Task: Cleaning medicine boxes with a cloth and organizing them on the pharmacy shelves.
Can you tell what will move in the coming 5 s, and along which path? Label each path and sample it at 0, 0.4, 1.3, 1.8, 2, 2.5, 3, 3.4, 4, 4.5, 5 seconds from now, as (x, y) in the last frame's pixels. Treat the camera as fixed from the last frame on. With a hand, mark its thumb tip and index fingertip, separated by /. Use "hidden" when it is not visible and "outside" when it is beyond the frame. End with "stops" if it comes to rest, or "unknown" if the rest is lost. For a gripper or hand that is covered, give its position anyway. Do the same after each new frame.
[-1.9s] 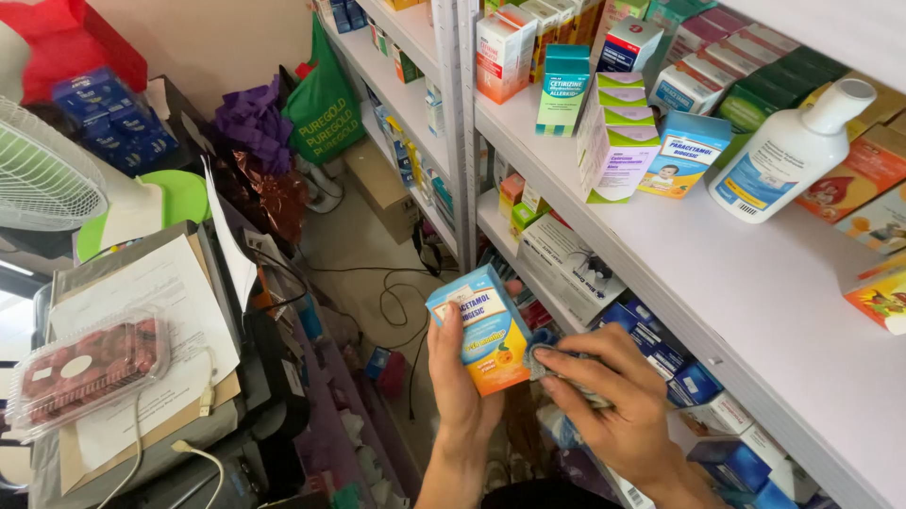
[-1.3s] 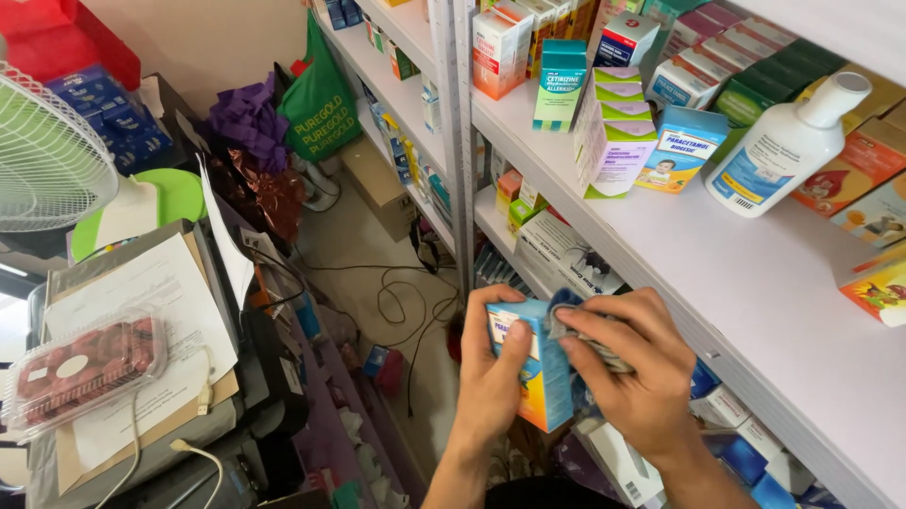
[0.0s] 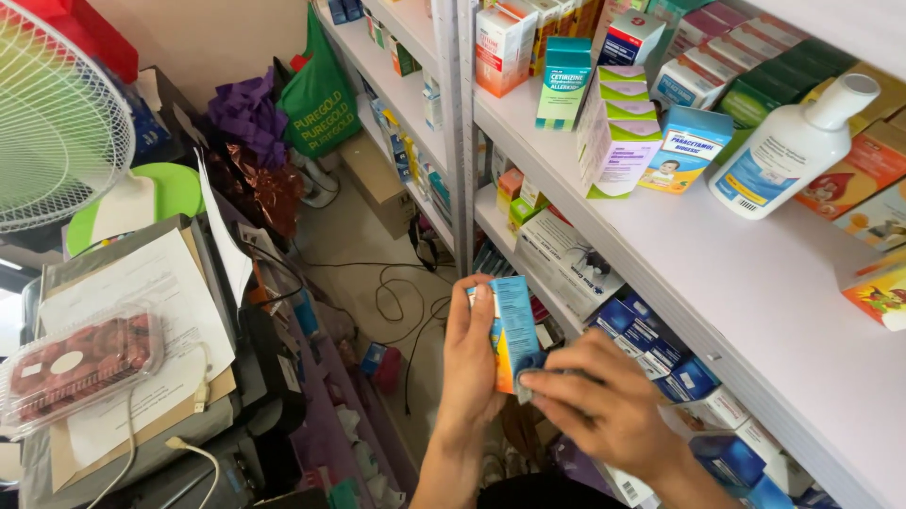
blue and orange paracetamol box: (507, 334) (509, 338) (521, 356) (520, 327) (530, 341) (527, 346) (495, 337) (484, 318) (484, 314) (518, 315) (556, 368)
blue and grey checked cloth: (532, 382) (528, 384) (547, 399) (543, 329) (545, 304) (547, 299) (536, 321) (511, 361) (545, 364) (554, 350) (591, 339)
left hand: (477, 288)/(496, 288) (482, 293)/(499, 288) (500, 322)/(522, 294) (464, 288)/(518, 251) (488, 301)/(532, 275) (483, 306)/(528, 283) (439, 316)/(481, 278) (417, 308)/(455, 267) (415, 305)/(495, 276) (473, 300)/(522, 279) (527, 307)/(548, 301)
right hand: (534, 394)/(529, 375) (531, 401)/(525, 381) (543, 420)/(544, 398) (541, 350)/(541, 326) (544, 328)/(548, 302) (544, 319)/(550, 296) (531, 338)/(535, 312) (510, 379)/(513, 359) (523, 370)/(541, 348) (545, 369)/(546, 352) (585, 346)/(589, 329)

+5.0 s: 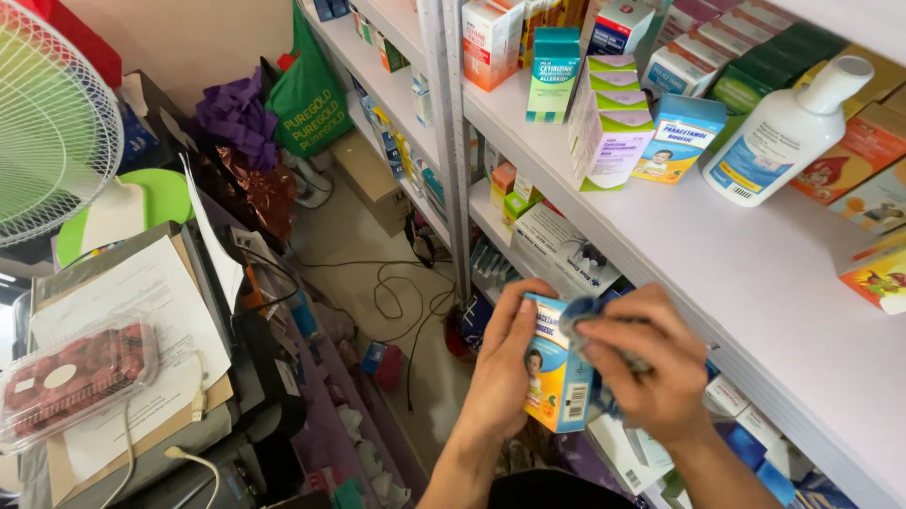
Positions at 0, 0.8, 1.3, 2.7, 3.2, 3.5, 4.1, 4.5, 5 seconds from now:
blue and orange paracetamol box: (556, 363) (549, 333) (521, 321) (677, 155) (673, 149) (704, 154) stops
blue and grey checked cloth: (592, 332) (588, 363) (564, 399) (671, 327) (664, 319) (737, 334) outside outside outside
left hand: (526, 302)/(547, 295) (511, 278)/(537, 271) (469, 280)/(496, 271) (665, 210)/(646, 158) (666, 219)/(649, 169) (732, 285)/(734, 238) outside outside outside
right hand: (585, 340)/(589, 323) (587, 368)/(591, 354) (548, 373)/(548, 363) (679, 187)/(701, 186) (674, 186)/(695, 182) (749, 247)/(766, 228) outside outside outside

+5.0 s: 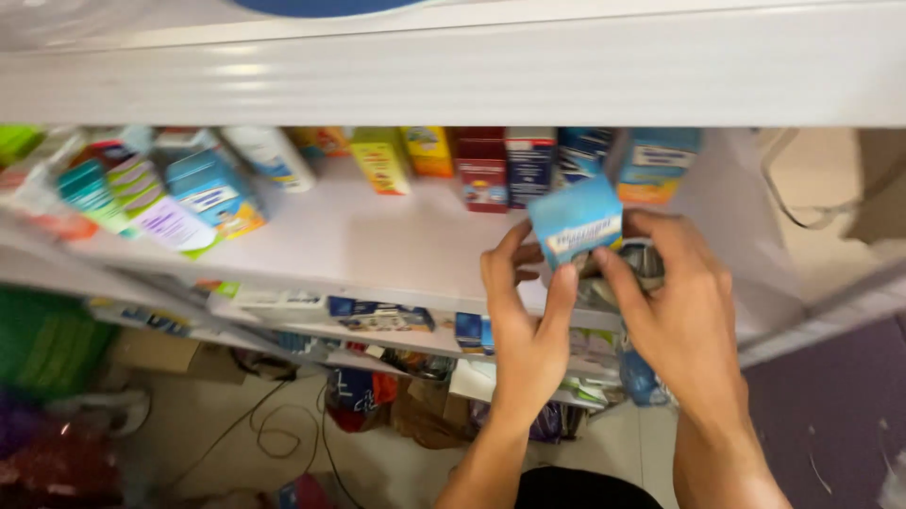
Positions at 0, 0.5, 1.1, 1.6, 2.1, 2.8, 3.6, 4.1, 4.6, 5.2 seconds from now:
blue and orange paracetamol box: (576, 226) (252, 398) (108, 446) (123, 448) (102, 436) (164, 410) (156, 400) (154, 414) (193, 411) (209, 397)
blue and grey checked cloth: (626, 283) (310, 381) (132, 409) (78, 422) (130, 412) (163, 375) (192, 406) (186, 428) (172, 377) (181, 371)
left hand: (571, 267)/(530, 221) (210, 408)/(233, 355) (57, 457)/(97, 404) (85, 446)/(117, 399) (56, 454)/(91, 403) (129, 398)/(137, 362) (133, 416)/(149, 380) (157, 407)/(176, 376) (175, 401)/(196, 365) (195, 377)/(210, 353)
right hand: (604, 250)/(629, 216) (277, 373)/(277, 333) (123, 410)/(110, 395) (84, 427)/(72, 413) (133, 414)/(125, 401) (151, 380)/(146, 366) (200, 400)/(163, 403) (175, 441)/(164, 421) (151, 378)/(148, 366) (157, 364)/(155, 355)

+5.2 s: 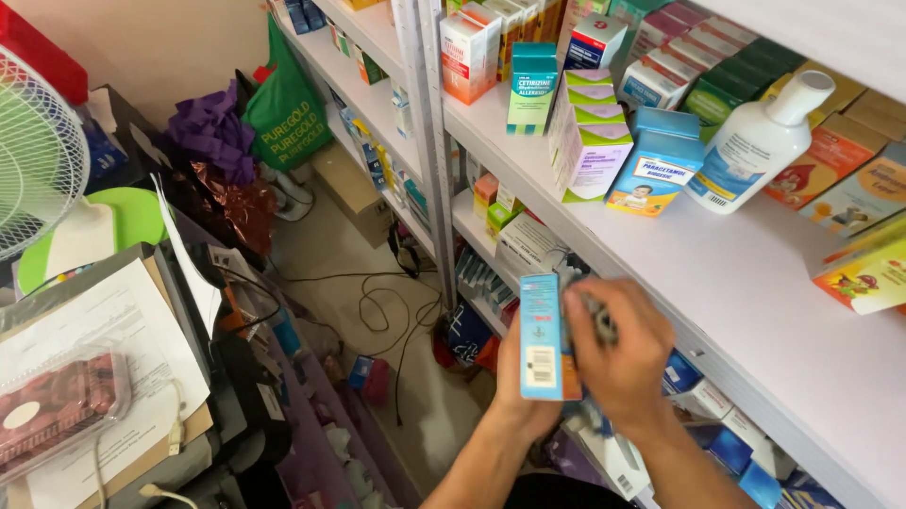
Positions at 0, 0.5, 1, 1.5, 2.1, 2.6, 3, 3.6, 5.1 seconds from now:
blue and orange paracetamol box: (546, 338) (525, 317) (536, 315) (520, 295) (534, 310) (565, 315) (652, 232) (664, 191) (662, 190)
blue and grey checked cloth: (595, 322) (585, 359) (579, 379) (598, 388) (593, 370) (610, 341) (509, 332) (553, 306) outside
left hand: (533, 302)/(562, 292) (515, 280)/(558, 265) (521, 281)/(563, 265) (470, 267)/(491, 255) (491, 281)/(537, 261) (520, 281)/(538, 270) (636, 264)/(613, 220) (636, 218)/(618, 188) outside
right hand: (569, 294)/(581, 288) (563, 331)/(572, 323) (575, 328)/(573, 316) (613, 332)/(605, 318) (607, 325)/(620, 314) (584, 330)/(588, 276) (649, 258)/(677, 218) (664, 218)/(680, 197) outside

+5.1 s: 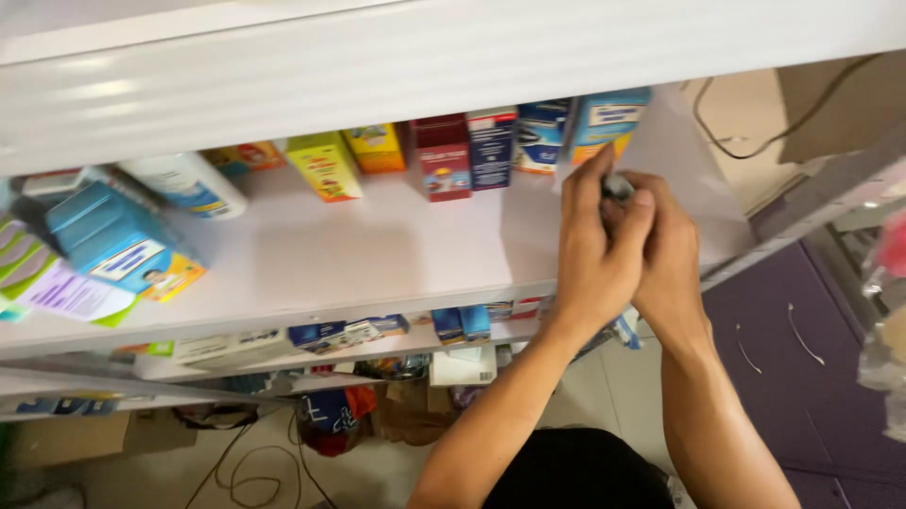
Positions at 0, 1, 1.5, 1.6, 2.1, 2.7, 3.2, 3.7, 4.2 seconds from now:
blue and orange paracetamol box: (609, 124) (668, 150) (390, 298) (318, 334) outside outside outside outside (184, 489)
blue and grey checked cloth: (617, 198) (674, 217) (481, 356) (413, 373) (203, 497) outside (133, 488) outside (273, 433)
left hand: (644, 197)/(605, 148) (661, 185)/(608, 148) (386, 346)/(350, 317) (318, 386)/(279, 358) outside/(81, 466) outside outside/(90, 504) outside/(62, 497) (115, 493)/(133, 439)
right hand: (611, 207)/(621, 179) (664, 167)/(688, 132) (409, 306)/(409, 264) (343, 339)/(345, 298) (127, 500)/(109, 437) outside (116, 497)/(94, 480) (174, 494)/(152, 483) (231, 413)/(214, 411)

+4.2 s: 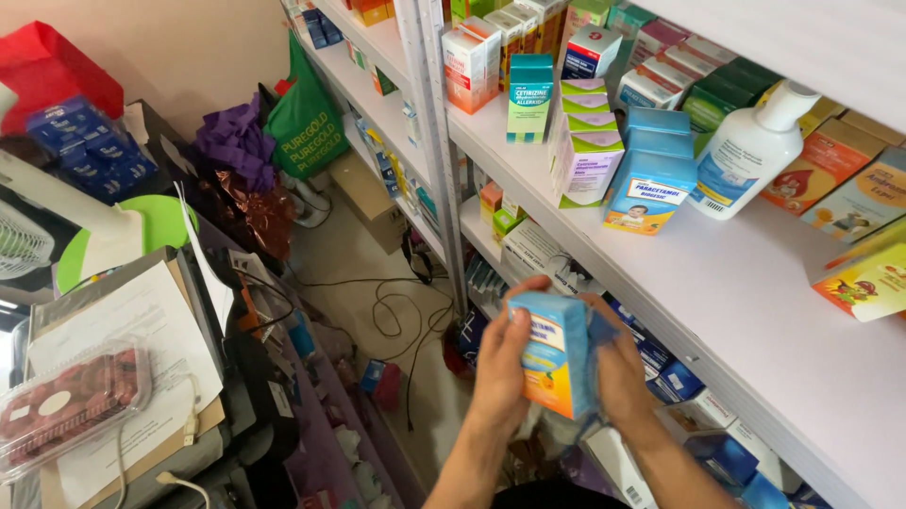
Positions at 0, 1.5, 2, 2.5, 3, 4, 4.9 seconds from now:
blue and orange paracetamol box: (552, 353) (519, 310) (565, 309) (489, 301) (528, 333) (487, 335) (479, 303)
blue and grey checked cloth: (587, 370) (578, 369) (600, 348) (623, 365) (543, 344) (553, 350) (543, 375)
left hand: (523, 308)/(545, 284) (477, 302)/(497, 271) (569, 320)/(532, 278) (446, 287)/(511, 256) (492, 319)/(527, 280) (441, 293)/(472, 257) (469, 288)/(504, 267)
right hand: (583, 327)/(565, 310) (604, 339)/(609, 320) (607, 331)/(620, 319) (682, 318)/(664, 304) (545, 340)/(538, 333) (574, 332)/(569, 299) (571, 374)/(549, 353)

